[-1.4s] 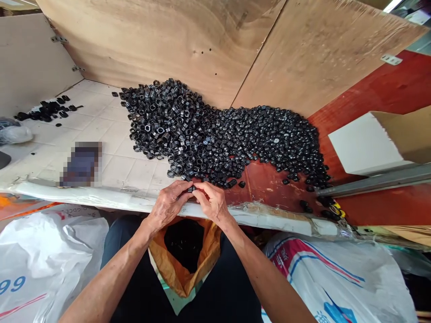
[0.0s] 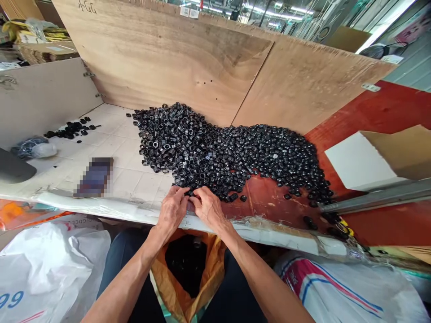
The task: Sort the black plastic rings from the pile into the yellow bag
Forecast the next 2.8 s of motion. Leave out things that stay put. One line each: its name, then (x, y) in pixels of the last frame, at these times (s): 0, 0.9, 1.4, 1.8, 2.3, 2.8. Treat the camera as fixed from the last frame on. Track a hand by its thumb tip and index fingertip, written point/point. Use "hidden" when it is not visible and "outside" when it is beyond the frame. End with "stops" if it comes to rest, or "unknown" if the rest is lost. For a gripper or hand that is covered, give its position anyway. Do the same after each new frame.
black plastic ring: (188, 194) (189, 199) (194, 211) (190, 201) stops
left hand: (184, 196)/(188, 189) (191, 203)/(191, 197) (194, 214)/(196, 207) (192, 205)/(192, 199) (192, 204)/(190, 197) (192, 204)/(189, 196)
right hand: (194, 198)/(192, 196) (205, 199)/(201, 194) (216, 202)/(214, 196) (209, 202)/(206, 200) (202, 201)/(204, 201) (196, 203)/(198, 198)

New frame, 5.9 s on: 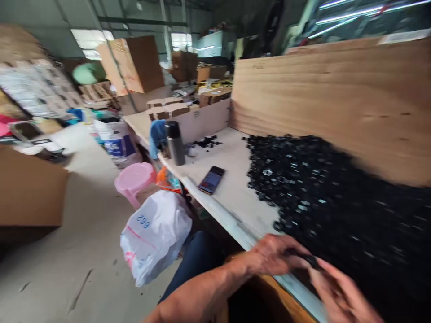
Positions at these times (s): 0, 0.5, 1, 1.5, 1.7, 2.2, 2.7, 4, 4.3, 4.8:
black plastic ring: (311, 261) (312, 253) (314, 256) (312, 275) hidden hidden hidden hidden hidden hidden
black plastic ring: hidden hidden hidden hidden hidden (302, 251) (305, 252) (313, 255) (314, 258) (312, 254)
left hand: (321, 271)/(314, 261) (318, 259)/(310, 252) (316, 261)/(312, 256) (316, 279)/(314, 280) (308, 250)/(304, 246) (297, 253)/(305, 250) (300, 254)/(314, 253) (310, 258)/(311, 253) (312, 260)/(318, 258) (312, 259)/(309, 252)
right hand: (306, 266)/(305, 254) (320, 261)/(312, 263) (322, 268)/(315, 259) (317, 271)/(314, 289) (339, 264)/(333, 262) (316, 248)/(314, 249) (318, 255)/(312, 254) (322, 261)/(312, 254) (322, 256)/(314, 260) (318, 262)/(317, 249)

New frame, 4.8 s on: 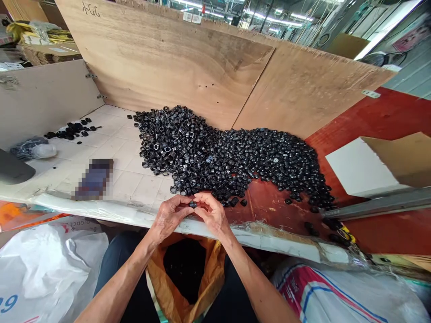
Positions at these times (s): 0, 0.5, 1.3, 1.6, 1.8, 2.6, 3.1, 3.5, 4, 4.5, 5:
black plastic ring: (193, 205) (193, 206) (190, 203) (191, 205) (191, 207) (193, 236) hidden hidden hidden hidden hidden
left hand: (193, 208)/(192, 203) (192, 210)/(193, 206) (190, 208)/(189, 204) (191, 209)/(190, 205) (192, 210)/(191, 207) (183, 243)/(196, 240) (189, 257)/(195, 251) (183, 198)/(183, 195) (184, 202)/(185, 196) (187, 205)/(188, 198) (190, 205)/(190, 200)
right hand: (195, 208)/(194, 199) (196, 202)/(194, 203) (195, 205)/(198, 215) (196, 205)/(198, 214) (195, 207)/(194, 210) (192, 232)/(194, 245) (196, 233)/(203, 247) (201, 197)/(201, 193) (198, 199)/(197, 194) (194, 204)/(191, 197) (193, 203)/(189, 199)

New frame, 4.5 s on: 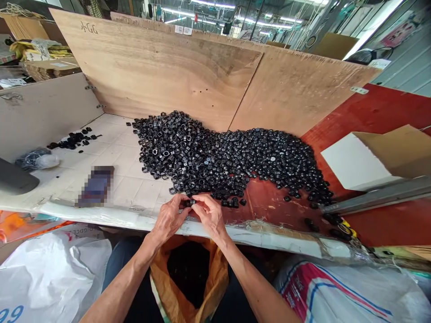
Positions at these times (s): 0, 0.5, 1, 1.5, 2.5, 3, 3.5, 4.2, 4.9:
black plastic ring: (187, 204) (189, 204) (191, 203) (189, 204) (191, 218) (194, 229) (200, 243) hidden hidden
left hand: (187, 207)/(188, 200) (190, 207)/(190, 202) (189, 207)/(190, 202) (188, 206)/(189, 202) (192, 223)/(191, 219) (195, 235)/(193, 230) (196, 245)/(201, 242) (187, 207)/(188, 200) (191, 212)/(187, 203)
right hand: (194, 205)/(191, 199) (193, 205)/(189, 202) (192, 206)/(191, 201) (194, 204)/(192, 211) (194, 221)/(194, 220) (197, 232)/(198, 229) (202, 231)/(202, 239) (214, 204)/(213, 194) (208, 205)/(203, 204)

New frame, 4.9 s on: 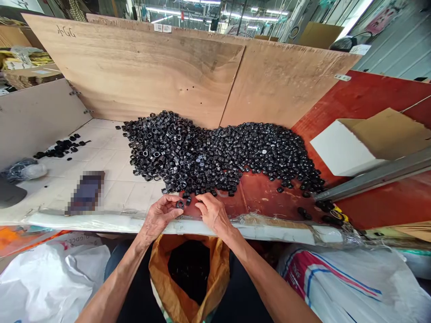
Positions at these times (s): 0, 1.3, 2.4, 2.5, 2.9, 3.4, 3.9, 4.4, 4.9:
left hand: (182, 211)/(178, 203) (182, 210)/(181, 205) (181, 209)/(180, 204) (181, 210)/(180, 204) (181, 210)/(180, 204) (183, 213)/(183, 210) (188, 251)/(189, 246) (183, 204)/(184, 202) (185, 201)/(187, 198)
right hand: (200, 203)/(195, 203) (186, 207)/(187, 199) (185, 210)/(184, 212) (185, 209)/(184, 208) (185, 211)/(188, 218) (186, 213)/(185, 212) (195, 223)/(203, 234) (204, 202)/(203, 201) (199, 206)/(198, 204)

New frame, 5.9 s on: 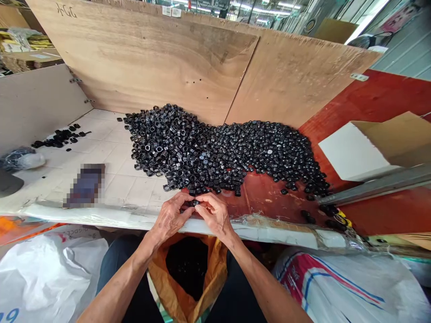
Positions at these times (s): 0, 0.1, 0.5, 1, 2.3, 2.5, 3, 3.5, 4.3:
black plastic ring: (193, 204) (192, 204) (193, 203) (193, 203) (192, 204) (192, 202) (192, 204) (191, 231) hidden
left hand: (191, 207)/(195, 199) (192, 207)/(194, 200) (193, 208)/(197, 201) (193, 207)/(194, 200) (193, 207)/(193, 204) (193, 207)/(192, 203) (193, 208)/(194, 204) (189, 233)/(190, 231) (188, 204)/(191, 196)
right hand: (197, 205)/(194, 202) (197, 206)/(194, 202) (197, 204)/(193, 203) (197, 206)/(193, 201) (198, 205)/(200, 217) (196, 207)/(198, 213) (196, 208)/(195, 206) (199, 220)/(203, 229) (203, 203)/(200, 199)

